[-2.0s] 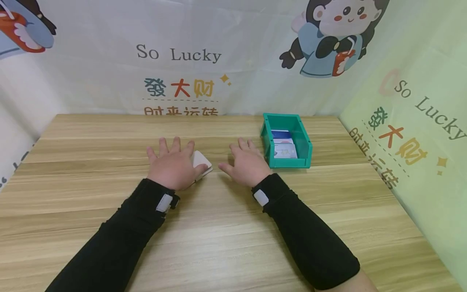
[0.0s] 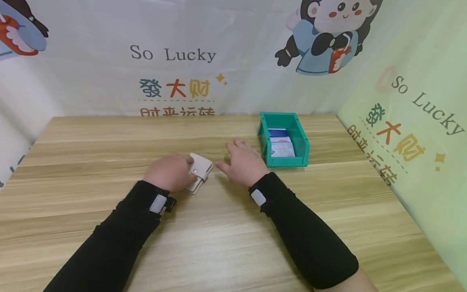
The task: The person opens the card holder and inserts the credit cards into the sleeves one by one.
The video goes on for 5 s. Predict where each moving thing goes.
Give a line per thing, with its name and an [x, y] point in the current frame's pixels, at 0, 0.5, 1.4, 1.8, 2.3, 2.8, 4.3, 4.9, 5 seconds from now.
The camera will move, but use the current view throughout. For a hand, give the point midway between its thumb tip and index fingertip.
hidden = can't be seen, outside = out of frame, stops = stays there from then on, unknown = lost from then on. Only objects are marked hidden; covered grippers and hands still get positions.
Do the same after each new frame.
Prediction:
cream card holder: [197, 172] [205, 178] [215, 184] [214, 183] [215, 183] [217, 183] [206, 183] [200, 183] [201, 183]
left hand: [192, 168] [199, 173] [207, 181] [206, 182] [206, 182] [218, 184] [188, 170] [188, 183] [195, 184]
right hand: [218, 153] [212, 159] [211, 179] [211, 178] [221, 176] [224, 179] [222, 179] stops

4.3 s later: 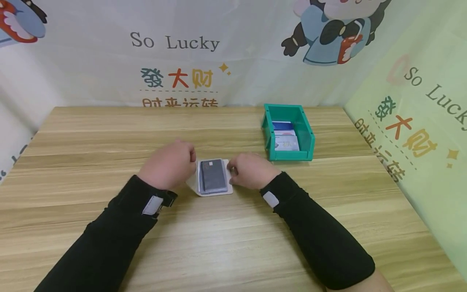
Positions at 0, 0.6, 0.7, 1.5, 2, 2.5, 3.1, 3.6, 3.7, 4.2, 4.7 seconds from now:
left hand: [190, 163] [190, 177] [197, 177] [213, 174] [214, 172] [213, 167] [195, 160] [188, 162] [189, 167] [208, 174] [214, 173]

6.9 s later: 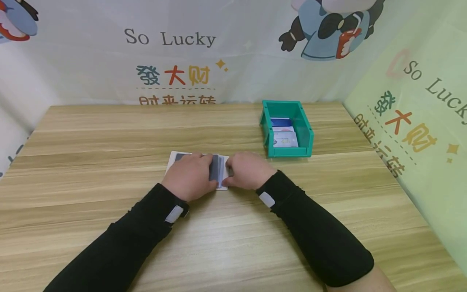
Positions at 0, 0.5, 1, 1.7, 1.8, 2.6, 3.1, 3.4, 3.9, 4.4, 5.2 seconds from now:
cream card holder: [211, 172] [213, 173] [211, 172] [203, 171] [203, 171] [212, 172] [214, 172] [215, 175] [215, 175] [215, 175] [198, 171]
left hand: [211, 168] [217, 176] [212, 171] [194, 159] [193, 159] [212, 173] [215, 171] [218, 174] [216, 177] [215, 177] [188, 158]

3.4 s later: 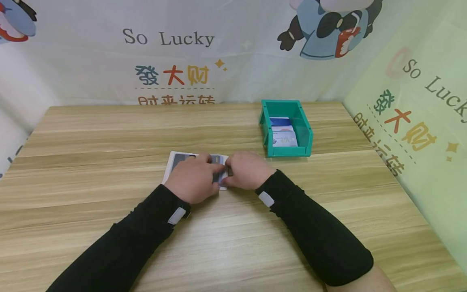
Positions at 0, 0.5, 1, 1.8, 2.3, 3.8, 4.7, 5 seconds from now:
cream card holder: [215, 175] [214, 174] [214, 174] [197, 171] [196, 172] [201, 176] stops
white patterned credit card: [284, 139] [284, 139] [284, 139] [284, 139] hidden [280, 138] [266, 128] [240, 140]
left hand: [217, 174] [215, 176] [214, 177] [188, 158] [181, 167] [191, 176] [196, 157] [202, 150]
right hand: [221, 176] [220, 177] [220, 177] [222, 177] [261, 147] [271, 129] [264, 117] [240, 128]

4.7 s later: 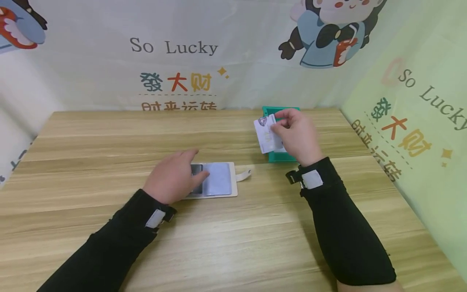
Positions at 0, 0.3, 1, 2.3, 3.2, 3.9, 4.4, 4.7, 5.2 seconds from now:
white patterned credit card: [267, 134] [242, 145] [213, 161] [196, 174] [204, 176] [213, 176] [216, 177] stops
left hand: [199, 161] [205, 155] [203, 152] [191, 162] [196, 166] [203, 168] stops
right hand: [265, 123] [242, 134] [218, 152] [220, 180] [222, 181] [223, 180] [222, 175] [221, 171] [220, 169]

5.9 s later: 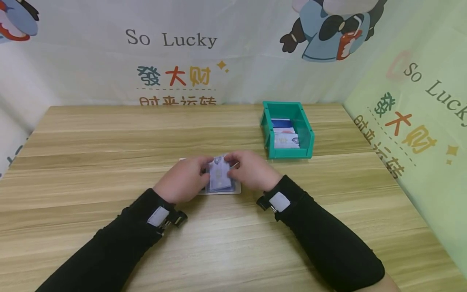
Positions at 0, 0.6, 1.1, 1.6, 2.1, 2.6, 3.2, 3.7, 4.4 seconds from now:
white patterned credit card: [220, 173] [223, 172] [226, 170] [224, 169] [217, 170] [206, 171] [204, 174] stops
left hand: [209, 165] [197, 166] [198, 171] [198, 170] [198, 170] [196, 171] [192, 163] [200, 172] [200, 172]
right hand: [221, 165] [220, 163] [219, 159] [211, 162] [207, 168] [206, 176] [207, 181] [213, 176] [273, 130]

